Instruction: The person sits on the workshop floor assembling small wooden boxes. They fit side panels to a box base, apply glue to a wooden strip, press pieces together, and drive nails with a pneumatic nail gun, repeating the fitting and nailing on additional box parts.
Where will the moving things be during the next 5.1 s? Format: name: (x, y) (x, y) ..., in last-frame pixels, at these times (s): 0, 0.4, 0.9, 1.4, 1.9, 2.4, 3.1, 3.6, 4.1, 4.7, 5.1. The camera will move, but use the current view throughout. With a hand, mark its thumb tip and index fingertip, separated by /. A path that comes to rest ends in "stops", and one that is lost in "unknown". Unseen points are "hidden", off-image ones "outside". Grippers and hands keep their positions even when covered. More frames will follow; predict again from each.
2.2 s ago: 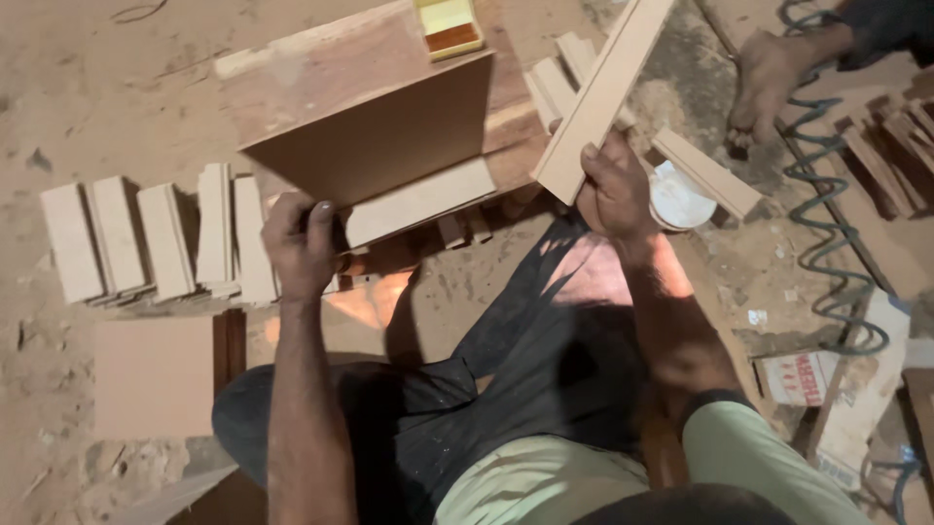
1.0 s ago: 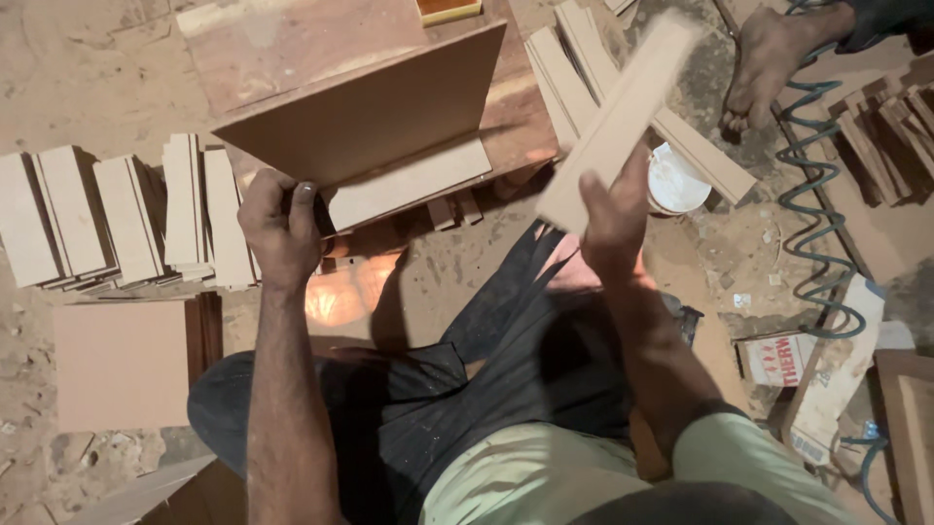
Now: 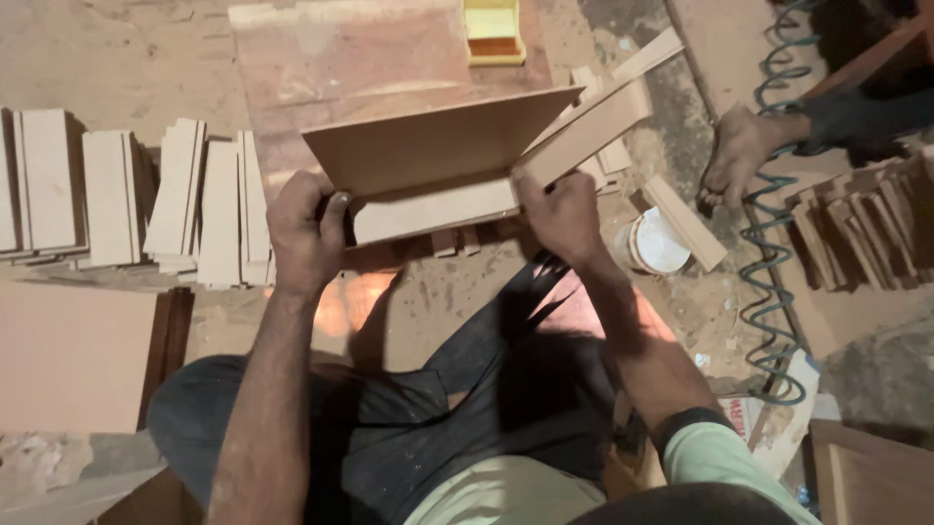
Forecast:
wooden box base panel with attached side: (430, 160) (442, 163) (385, 162) (388, 156) (400, 153) (376, 150) (392, 167) (409, 170) (400, 182) (457, 178) (442, 173)
grooved wooden side strip: (584, 139) (563, 139) (483, 148) (494, 146) (492, 126) (472, 128) (462, 138) (463, 135) (465, 145) (509, 155) (511, 156)
grooved wooden strip with printed lettering: hidden hidden hidden hidden outside (163, 61) (413, 91) (415, 97) (451, 109) (462, 121) (445, 112)
left hand: (342, 193)/(340, 191) (349, 195)/(341, 201) (289, 132)/(299, 102) (244, 115)/(245, 78) (26, 66)/(78, 37) (122, 91)/outside (347, 136)/(420, 75) (351, 140)/(424, 78) (392, 149)/(453, 95) (373, 157)/(463, 111) (400, 144)/(469, 92)
right hand: (522, 173)/(521, 174) (506, 185)/(516, 195) (551, 141)/(554, 116) (535, 174)/(509, 123) (504, 184)/(494, 110) (467, 181)/(479, 112) (465, 191)/(476, 124) (465, 193)/(477, 121) (465, 200)/(474, 134) (485, 208)/(500, 137) (488, 200)/(497, 154)

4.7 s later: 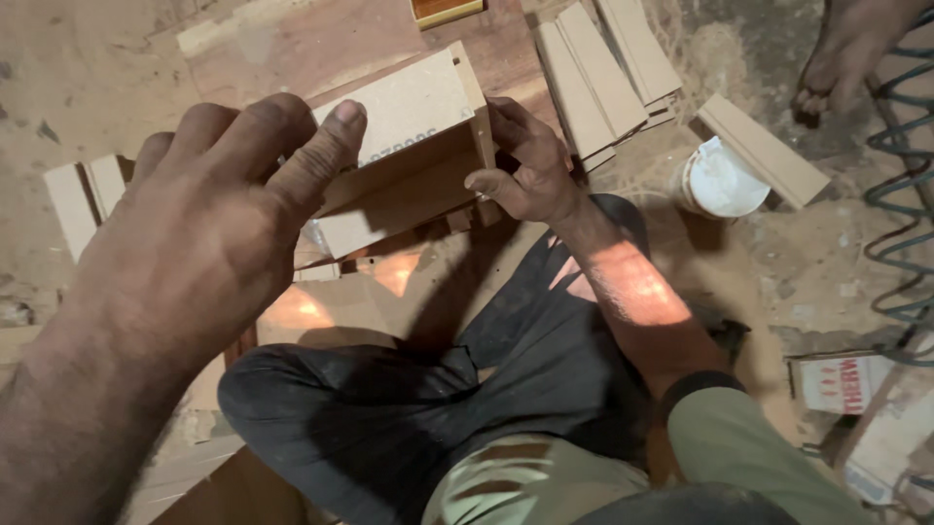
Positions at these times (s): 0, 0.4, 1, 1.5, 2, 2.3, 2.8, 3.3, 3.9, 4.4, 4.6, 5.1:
wooden box base panel with attached side: (401, 175) (397, 166) (467, 88) (518, 32) (481, 61) (462, 81) (406, 127) (391, 128) (393, 133) (401, 132) (403, 147) (410, 150)
grooved wooden side strip: (479, 124) (495, 118) (560, 56) (623, 4) (575, 35) (553, 51) (510, 89) (502, 83) (509, 90) (521, 91) (521, 104) (527, 114)
grooved wooden strip with printed lettering: (365, 124) (345, 117) (461, 18) outside outside (462, 3) (387, 66) (369, 66) (373, 72) (386, 70) (390, 91) (404, 106)
grooved wooden side strip: hidden hidden (191, 206) (191, 206) (190, 203) (127, 198) (117, 248) (204, 223) (261, 200) (271, 195) (250, 205) (283, 200)
left hand: (275, 187)/(358, 115) (310, 162)/(362, 90) (248, 238)/(233, 231) (249, 220)/(223, 201) (238, 217)/(218, 206) (207, 225)/(176, 219) (188, 255)/(206, 216) (284, 230)/(255, 176) (326, 222)/(308, 182) (217, 184)/(269, 115) (237, 172)/(270, 94) (326, 185)/(321, 143)
right hand: (462, 190)/(465, 105) (476, 174)/(480, 118) (603, 55)/(569, 43) (573, 28)/outside (554, 46)/(542, 40) (545, 58)/(535, 42) (508, 138)/(488, 68) (485, 147)/(480, 83) (485, 152)/(481, 92) (551, 24)/(485, 9) (461, 118)/(447, 57) (512, 60)/(442, 72)

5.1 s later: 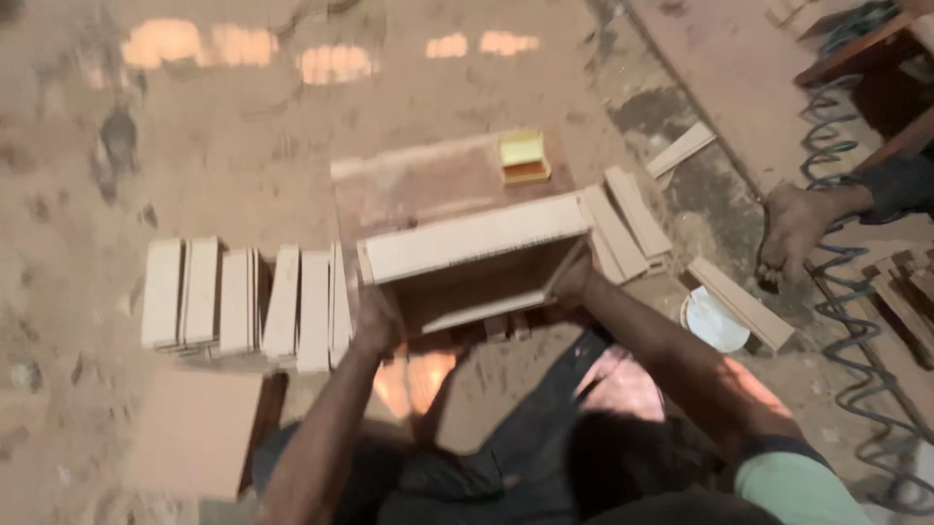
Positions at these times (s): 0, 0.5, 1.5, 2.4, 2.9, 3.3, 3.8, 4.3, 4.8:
wooden box base panel with attached side: (474, 270) (473, 278) (475, 250) (441, 290) (454, 292) (505, 269) (443, 286) (426, 284) (430, 288)
grooved wooden side strip: (569, 255) (571, 262) (501, 199) (396, 258) (412, 264) (421, 262) (430, 260) (420, 242) (411, 248)
grooved wooden strip with printed lettering: (476, 238) (472, 248) (376, 238) hidden hidden hidden hidden hidden hidden
pneumatic nail gun: hidden hidden (720, 486) (720, 486) (720, 486) (720, 486) (708, 485) (754, 487) (767, 334)
left hand: (396, 289)/(397, 257) (374, 281)/(389, 247) (368, 300)/(339, 235) (504, 283)/(522, 226) (487, 286)/(501, 233) (508, 306)/(514, 252) (516, 287)/(515, 235) (573, 262)/(552, 240) (563, 249)/(570, 224)
right hand: (565, 218)/(511, 219) (538, 242)/(517, 227) (598, 257)/(587, 150) (487, 293)/(495, 220) (484, 321)/(507, 275) (702, 395)/(707, 381) (702, 490)/(749, 492) (745, 471)/(747, 459) (824, 272)/(761, 197)

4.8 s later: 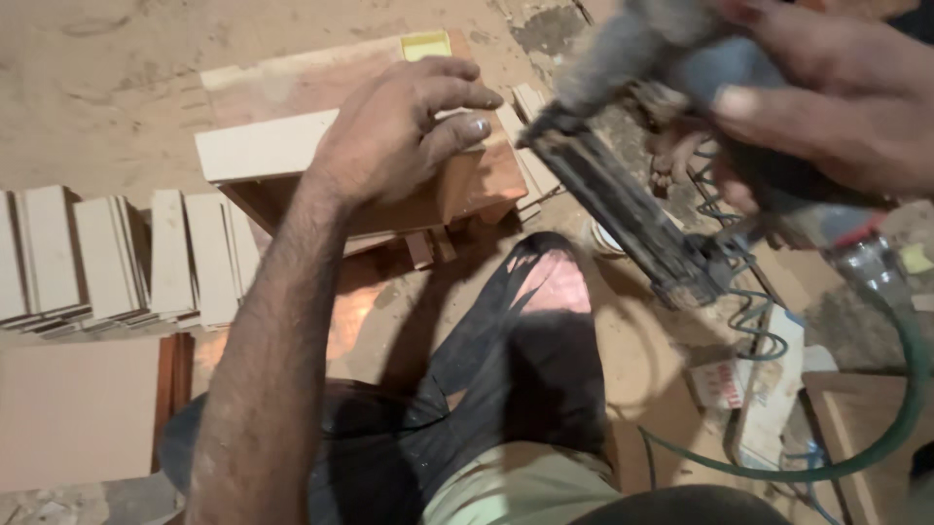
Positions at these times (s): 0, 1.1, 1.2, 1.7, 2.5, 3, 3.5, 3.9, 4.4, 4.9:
wooden box base panel with attached side: (343, 190) (342, 191) (342, 194) (343, 188) (357, 178) (349, 167) (348, 165) (354, 158) (366, 146) (383, 132)
grooved wooden side strip: (314, 143) (312, 144) (312, 146) (320, 150) (328, 128) (331, 96) (322, 94) (332, 85) (367, 68) (386, 51)
pneumatic nail gun: (693, 131) (625, 103) (623, 99) (620, 78) (612, 66) (515, 53) (466, 36) (471, 35) (499, 32) (519, 10)
left hand: (483, 130)/(488, 107) (482, 134)/(481, 98) (479, 129)/(478, 97) (464, 110)/(463, 80) (478, 97)/(480, 53) (296, 137)/(253, 91) (294, 128)/(264, 98) (303, 124)/(267, 89) (298, 87)/(280, 36) (300, 46)/(313, 28)
right hand: (727, 103)/(668, 45) (629, 84)/(576, 38) (614, 84)/(565, 37) (609, 70)/(576, 51) (615, 54)/outside outside outside outside outside outside

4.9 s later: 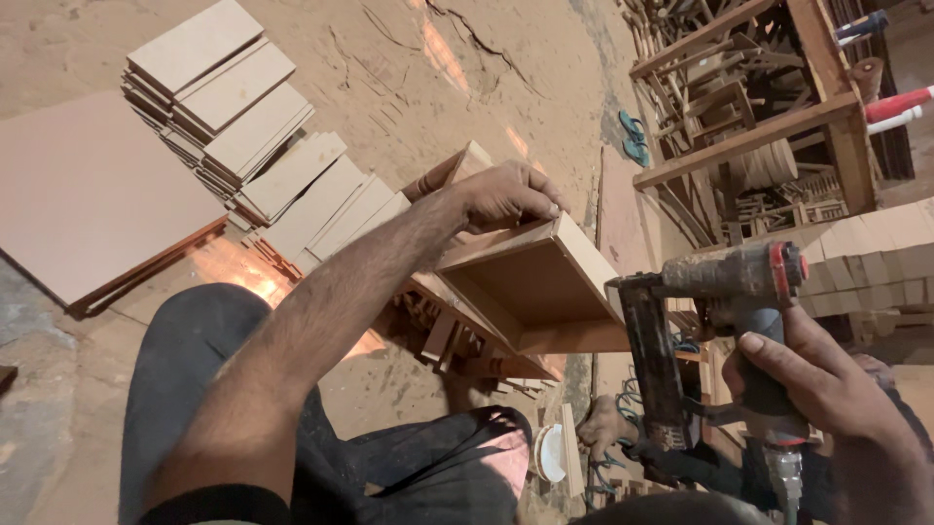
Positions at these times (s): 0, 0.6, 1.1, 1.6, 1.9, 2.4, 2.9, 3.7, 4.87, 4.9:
grooved wooden side strip: (588, 260) (574, 260) (585, 264) (575, 257) (569, 251) (569, 249) (578, 258) (591, 254) (596, 259) (598, 260)
pneumatic nail gun: (722, 335) (726, 338) (731, 340) (716, 276) (700, 260) (703, 259) (688, 270) (685, 264) (673, 249) (675, 251)
left hand: (553, 213)/(562, 212) (539, 224)/(554, 209) (545, 246)/(554, 189) (545, 247)/(548, 180) (545, 244)/(547, 180) (545, 248)/(545, 182) (547, 249)/(546, 182) (564, 252)/(561, 183) stops
right hand: (749, 334)/(728, 307) (736, 342)/(716, 312) (756, 340)/(733, 312) (745, 282)/(718, 258) (720, 265)/(699, 243) (716, 273)/(684, 256) (721, 280)/(690, 252) (762, 288)/(733, 250) (760, 275)/(739, 242) (759, 274)/(739, 248)

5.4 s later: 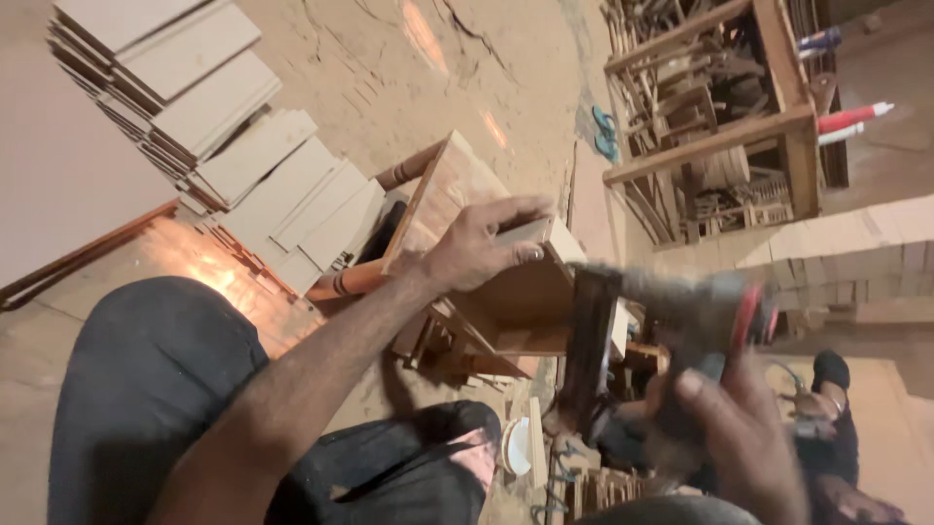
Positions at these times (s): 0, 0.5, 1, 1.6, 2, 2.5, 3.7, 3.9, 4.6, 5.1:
wooden box base panel with attached side: (518, 292) (534, 292) (477, 275) (486, 324) (464, 279) (519, 290) (529, 305) (526, 291) (513, 293) (523, 301)
grooved wooden side strip: (569, 251) (560, 277) (500, 249) hidden hidden hidden hidden hidden hidden hidden
grooved wooden side strip: hidden hidden hidden hidden (473, 269) (531, 268) (541, 278) (536, 264) (533, 261) (542, 273)
pneumatic nail gun: (671, 343) (456, 482) (476, 518) (476, 518) (476, 518) (476, 518) (476, 518) (441, 496) (741, 451) (832, 436)
left hand: (538, 249)/(546, 201) (501, 241)/(507, 222) (411, 238)/(426, 203) (431, 311)/(438, 261) (422, 196)/(379, 210) (534, 251)/(548, 201) (551, 344)/(593, 290) (562, 344)/(601, 286) (586, 323)/(600, 295) (591, 316)/(602, 310)
right hand: (690, 382)/(688, 328) (469, 509)/(473, 487) (501, 366)/(539, 325) (525, 360)/(513, 321) (522, 331)/(520, 304) (497, 325)/(553, 298) (457, 472)/(456, 452) (427, 503)/(434, 484) (670, 434)/(665, 399) (716, 359)/(680, 335)

